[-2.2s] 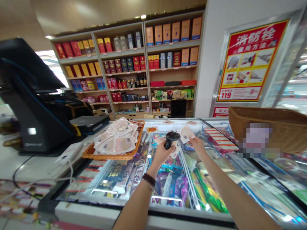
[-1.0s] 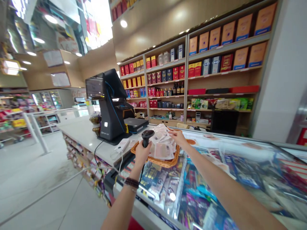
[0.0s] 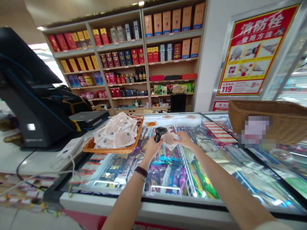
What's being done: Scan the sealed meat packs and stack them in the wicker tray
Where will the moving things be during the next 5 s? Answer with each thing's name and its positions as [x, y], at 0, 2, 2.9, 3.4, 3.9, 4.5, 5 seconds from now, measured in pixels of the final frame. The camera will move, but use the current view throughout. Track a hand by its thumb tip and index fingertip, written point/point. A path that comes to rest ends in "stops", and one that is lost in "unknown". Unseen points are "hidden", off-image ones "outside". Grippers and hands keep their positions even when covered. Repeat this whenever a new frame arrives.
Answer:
black handheld barcode scanner: [160, 133] [152, 129] [137, 125] [128, 123] [162, 132] [166, 136] [168, 137]
sealed meat pack: [171, 140] [169, 127] [122, 120] hidden hidden hidden hidden
sealed meat pack: hidden [172, 137] [172, 137] [172, 137] [174, 134] [178, 130] [175, 127]
left hand: [164, 139]/[161, 140] [157, 134]/[154, 135] unknown
right hand: [171, 140]/[173, 137] [174, 129]/[176, 129] [131, 118]/[131, 116] unknown

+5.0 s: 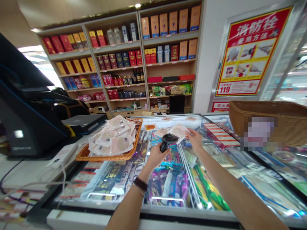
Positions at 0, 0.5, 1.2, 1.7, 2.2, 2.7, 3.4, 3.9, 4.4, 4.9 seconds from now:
black handheld barcode scanner: [168, 141] [139, 137] [94, 130] [111, 126] [152, 129] [153, 131] [154, 134] [154, 133] [113, 122] [85, 138]
sealed meat pack: hidden hidden hidden [163, 134] [164, 133] [165, 130] [164, 135] [165, 134] [143, 118] [112, 126]

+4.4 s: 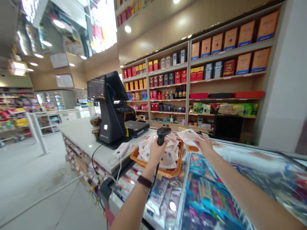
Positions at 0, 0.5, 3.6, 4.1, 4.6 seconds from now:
black handheld barcode scanner: [163, 134] [140, 141] [212, 169] [193, 152] hidden
sealed meat pack: [189, 136] [158, 136] hidden hidden hidden
sealed meat pack: hidden hidden [229, 159] [219, 158] [168, 132]
left hand: [167, 141]/[165, 143] [145, 146]/[142, 149] [218, 182]/[211, 180] [199, 162]/[195, 161] unknown
right hand: [193, 137]/[197, 135] [165, 135]/[163, 130] [230, 162]/[225, 162] [221, 154]/[225, 160] [171, 133]/[172, 130]

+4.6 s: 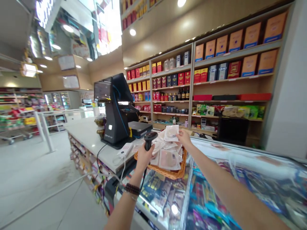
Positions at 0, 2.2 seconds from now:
right hand: [175, 134]/[175, 131] [224, 165]/[228, 160]

